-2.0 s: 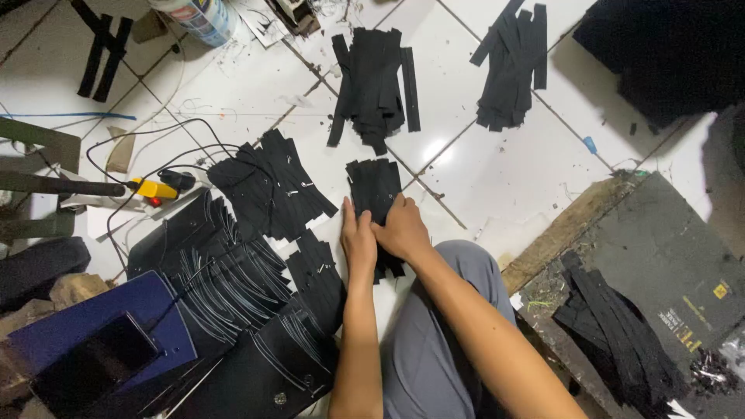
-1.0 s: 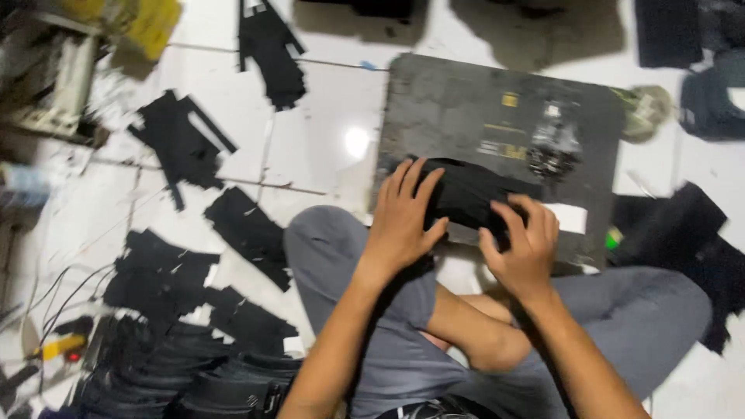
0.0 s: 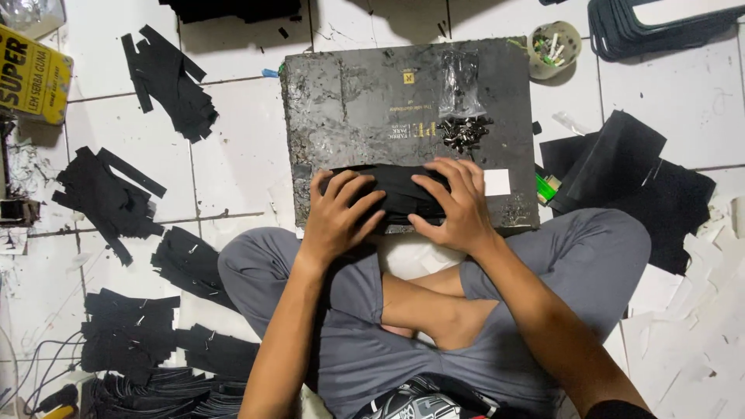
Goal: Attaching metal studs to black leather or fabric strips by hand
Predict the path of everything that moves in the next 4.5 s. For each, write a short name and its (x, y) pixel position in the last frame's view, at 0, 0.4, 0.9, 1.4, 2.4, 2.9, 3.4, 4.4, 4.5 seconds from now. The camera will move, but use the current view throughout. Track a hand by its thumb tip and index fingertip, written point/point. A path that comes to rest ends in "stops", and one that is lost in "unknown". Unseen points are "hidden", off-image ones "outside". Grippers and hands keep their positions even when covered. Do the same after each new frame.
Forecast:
bundle of black zipper strips: (396, 194) (397, 196) (395, 192) (403, 180) (384, 184) stops
left hand: (385, 211)/(385, 191) (388, 207)/(388, 193) (386, 200)/(384, 193) (399, 185)/(404, 179) (401, 201)/(402, 196) (409, 210)/(409, 204) (409, 203)/(415, 206) (416, 201)/(414, 198) (415, 200)/(414, 199)
right hand: (406, 215)/(412, 175) (401, 229)/(408, 174) (405, 199)/(404, 163) (415, 212)/(428, 188) (418, 221)/(418, 211) (425, 213)/(420, 200) (422, 208)/(421, 203) (465, 163)/(468, 162) (465, 162)/(468, 161)

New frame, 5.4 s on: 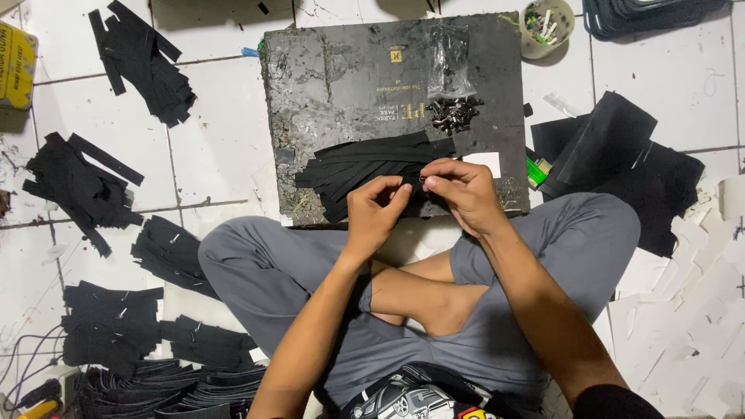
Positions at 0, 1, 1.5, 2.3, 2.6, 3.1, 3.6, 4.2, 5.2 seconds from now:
right hand: (427, 184)/(426, 175) (425, 187)/(423, 181) (423, 192)/(420, 183) (420, 187)/(418, 180) (419, 188)/(415, 184) (423, 185)/(420, 175) (416, 187)/(413, 176) (412, 191)/(411, 184) (413, 182)/(413, 181)

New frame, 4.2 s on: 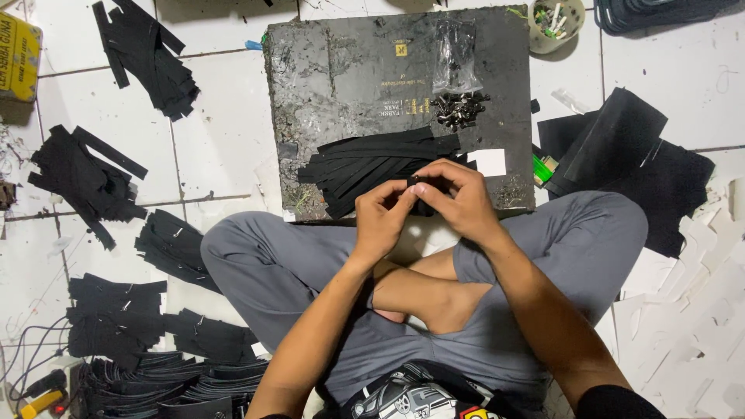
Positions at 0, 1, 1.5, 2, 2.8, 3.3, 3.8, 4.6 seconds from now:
black zipper strip: (417, 201) (419, 201) (420, 202) (416, 203) (412, 196) (415, 197) (410, 186) (422, 176)
small metal zipper slider: (413, 180) hidden hidden hidden (404, 182) (409, 181) (412, 174) (432, 179)
left hand: (413, 189)/(417, 190) (414, 187)/(417, 188) (413, 186)/(414, 187) (414, 187)/(414, 182) (390, 174)/(389, 170) (393, 177)/(396, 172) (388, 172)/(389, 160) (395, 178)/(390, 164)
right hand: (417, 189)/(416, 182) (418, 180)/(418, 179) (420, 180)/(420, 180) (416, 192)/(419, 192) (421, 199)/(417, 169) (420, 190)/(418, 185) (426, 187)/(429, 177) (442, 171)/(438, 186)

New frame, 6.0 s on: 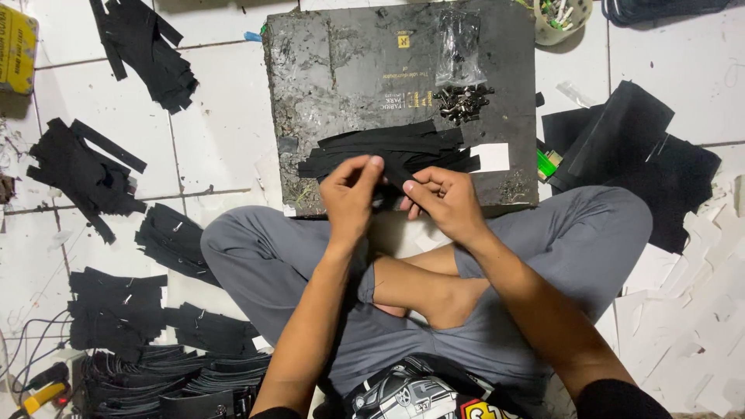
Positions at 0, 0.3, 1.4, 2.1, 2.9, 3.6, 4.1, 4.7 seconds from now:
black zipper strip: (397, 177) (387, 173) (402, 181) (362, 94) (342, 48) (347, 51) stops
black zipper strip: hidden hidden hidden hidden hidden hidden (394, 153) (423, 195)
small metal zipper slider: hidden (396, 180) hidden (371, 96) (350, 53) stops
left hand: (378, 163)/(378, 163) (350, 155)/(354, 155) (382, 173)/(380, 179) (316, 106)/(311, 108) (344, 97)/(319, 69) (384, 177)/(384, 164) (397, 191)/(399, 181) (414, 192)/(414, 185)
right hand: (409, 186)/(405, 188) (417, 195)/(405, 174) (417, 196)/(414, 193) (419, 88)/(412, 74) (365, 88)/(369, 56) (410, 149)/(411, 145) (419, 165)/(410, 152) (430, 185)/(429, 169)

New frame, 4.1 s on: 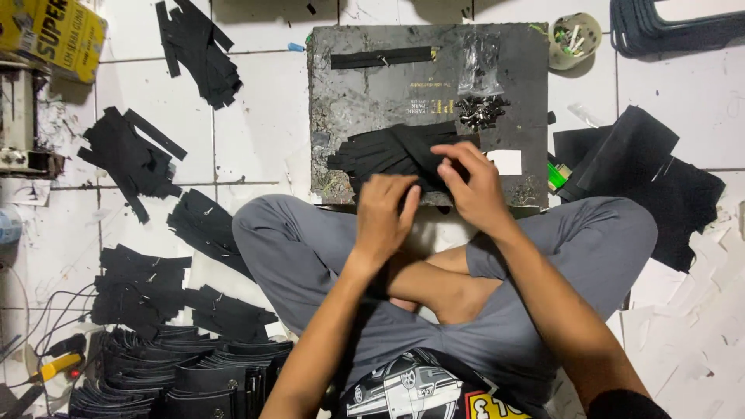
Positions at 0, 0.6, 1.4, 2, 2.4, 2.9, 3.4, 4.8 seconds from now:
black zipper strip: (417, 154) (441, 196) stops
small metal zipper slider: hidden hidden hidden hidden (471, 139) (470, 137) (455, 170) (443, 179)
left hand: (417, 190)/(419, 181) (433, 193)/(433, 187) (429, 176)/(431, 183) (430, 178)/(430, 179) (436, 181)/(440, 175) (433, 183)/(437, 178) (428, 183)/(430, 176) (432, 187)/(434, 185)
right hand: (440, 167)/(432, 153) (449, 186)/(449, 172) (438, 184)/(438, 180) (442, 183)/(442, 179) (472, 147)/(478, 140) (489, 138)/(484, 138) (464, 169)/(455, 162) (448, 182)/(451, 175)

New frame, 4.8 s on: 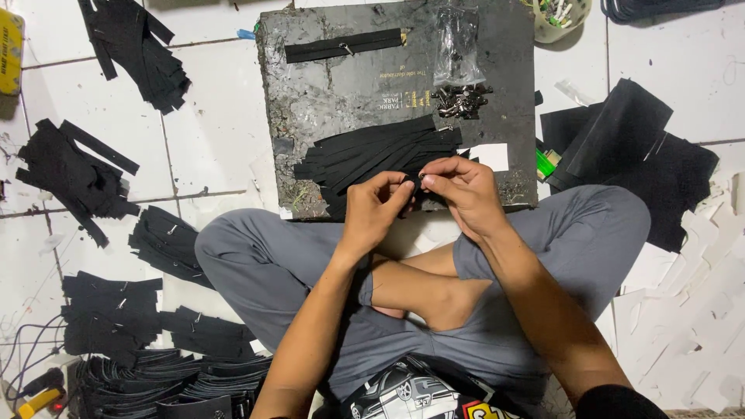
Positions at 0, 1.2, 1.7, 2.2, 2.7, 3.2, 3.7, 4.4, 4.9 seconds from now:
right hand: (425, 181)/(428, 173) (421, 184)/(421, 172) (422, 186)/(418, 182) (422, 183)/(417, 182) (424, 182)/(420, 175) (426, 174)/(424, 165) (417, 183)/(418, 180) stops

